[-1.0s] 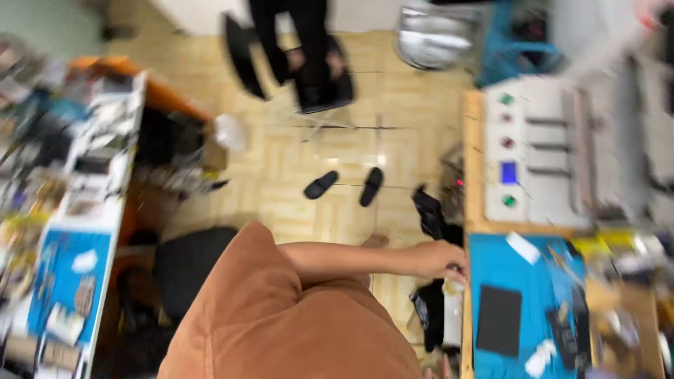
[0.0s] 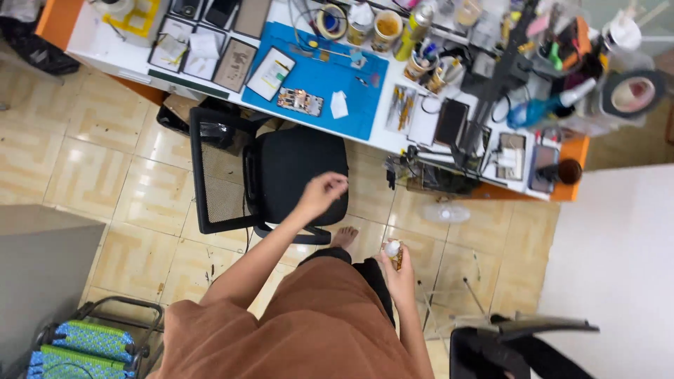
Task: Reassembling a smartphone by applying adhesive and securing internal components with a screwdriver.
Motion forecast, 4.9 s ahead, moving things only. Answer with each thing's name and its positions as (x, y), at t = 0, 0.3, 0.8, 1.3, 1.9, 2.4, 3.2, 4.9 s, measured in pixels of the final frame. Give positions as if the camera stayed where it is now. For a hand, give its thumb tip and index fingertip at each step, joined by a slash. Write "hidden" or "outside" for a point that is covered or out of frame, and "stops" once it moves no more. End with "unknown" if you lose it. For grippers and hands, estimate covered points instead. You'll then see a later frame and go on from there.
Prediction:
orange patterned precision tool: (397, 262) (389, 166) (382, 120) (368, 126) (365, 131) (327, 132) (328, 124) hidden
needle-tip bottle with yellow band: (392, 251) (380, 161) (374, 116) (362, 117) (357, 126) (319, 125) (321, 117) (370, 114)
left hand: (345, 185)/(346, 182) (248, 70)/(248, 69) (251, 55)/(258, 64) (260, 61)/(260, 71) (273, 91)/(264, 86) (304, 102)/(307, 94) (306, 96)/(312, 92) (309, 101)/(312, 100)
right hand: (384, 252)/(387, 241) (373, 165)/(378, 157) (368, 121)/(367, 117) (357, 122)/(364, 117) (355, 128)/(368, 125) (314, 128)/(323, 120) (316, 122)/(324, 113) unknown

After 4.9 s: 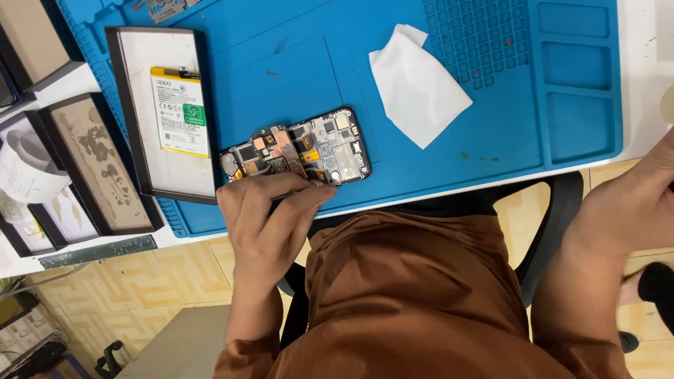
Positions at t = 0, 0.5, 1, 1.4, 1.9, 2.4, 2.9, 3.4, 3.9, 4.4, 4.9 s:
orange patterned precision tool: hidden hidden (568, 258) (446, 186) (431, 192) (435, 168) (399, 165) (401, 160) (407, 158) (410, 159) (414, 163)
left hand: (321, 190)/(328, 186) (333, 183)/(337, 176) (328, 182)/(338, 179) (328, 188)/(332, 175) (321, 190)/(331, 178) (318, 186)/(327, 176) (294, 188)/(310, 176) (300, 184)/(314, 174) (306, 187)/(321, 175) (311, 184)/(323, 175) (313, 184)/(324, 175)

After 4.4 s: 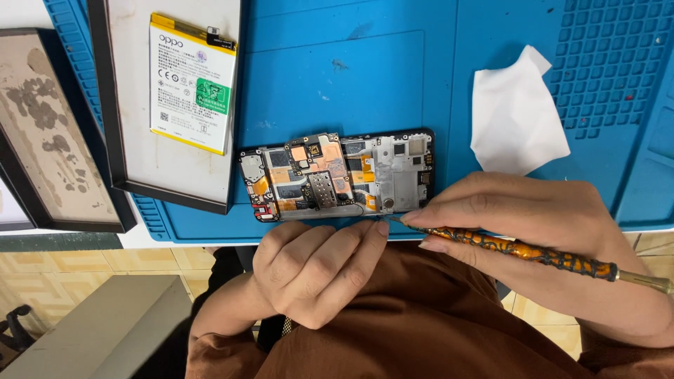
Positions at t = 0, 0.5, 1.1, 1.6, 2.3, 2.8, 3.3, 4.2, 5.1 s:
orange patterned precision tool: (527, 251) (528, 253) (532, 262) (470, 257) (459, 221) (497, 328) (487, 290) (468, 287) (456, 285)
left hand: (369, 238)/(382, 226) (370, 236)/(383, 226) (370, 237)/(379, 232) (351, 295)/(318, 225) (387, 271)/(358, 272) (372, 247)/(361, 241) (374, 240)/(356, 241) (351, 249)/(343, 246) (347, 252)/(338, 248)
right hand: (430, 250)/(401, 217) (433, 252)/(404, 220) (431, 256)/(408, 227) (401, 290)/(446, 237) (392, 277)/(428, 203) (439, 312)/(419, 263) (440, 296)/(408, 248) (420, 277)/(407, 247) (416, 276)/(401, 249)

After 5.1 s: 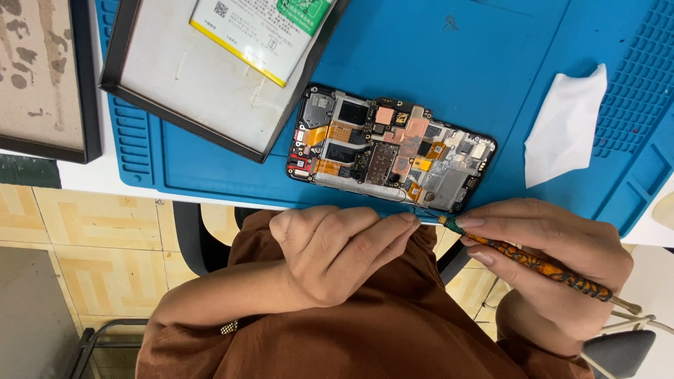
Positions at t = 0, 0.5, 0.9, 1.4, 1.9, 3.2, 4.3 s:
opened smartphone chassis: (390, 149) (390, 149) (390, 149) (406, 161) (420, 145) (418, 143) (438, 123)
orange patterned precision tool: (532, 262) (537, 264) (547, 269) (654, 333) (577, 348) (552, 302) outside
left hand: (414, 222)/(405, 217) (418, 214)/(403, 214) (415, 224)/(404, 219) (428, 234)/(513, 146) (441, 225)/(524, 184) (456, 232)/(510, 192) (490, 188)/(546, 110)
right hand: (475, 253)/(469, 225) (473, 255)/(473, 226) (481, 259)/(476, 233) (633, 349)/(587, 273) (531, 314)/(552, 308) (522, 247)/(552, 261) (659, 264)/(669, 234)

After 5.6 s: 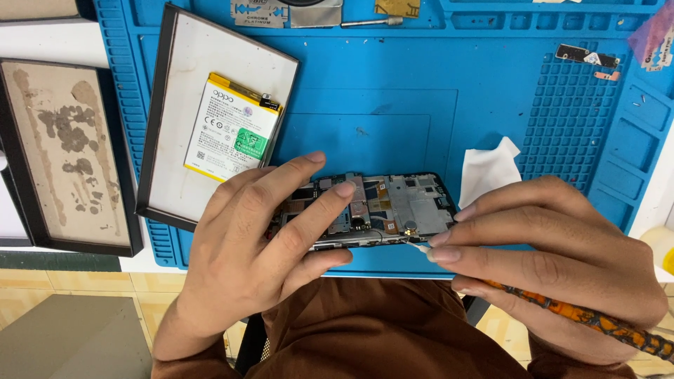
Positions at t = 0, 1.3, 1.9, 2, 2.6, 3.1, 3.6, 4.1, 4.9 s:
opened smartphone chassis: (360, 212) (361, 213) (360, 215) (360, 215) (359, 218) (358, 219) (362, 224) (367, 230) (373, 235)
orange patterned precision tool: (553, 305) (567, 288) (569, 287) (571, 284) (572, 285) (565, 284) (573, 294) (575, 317) (572, 336)
left hand: (347, 261)/(344, 189) (346, 259)/(343, 184) (346, 262)/(343, 186) (348, 262)/(345, 185) (347, 266)/(342, 186) (347, 265)/(342, 188) (350, 272)/(345, 195) (351, 274)/(349, 199) (358, 279)/(356, 206)
right hand: (454, 288)/(438, 252) (459, 268)/(438, 239) (461, 275)/(441, 249) (461, 276)/(447, 242) (463, 275)/(455, 259) (454, 277)/(455, 260) (449, 292)/(457, 263) (447, 293)/(452, 276) (438, 306)/(455, 287)

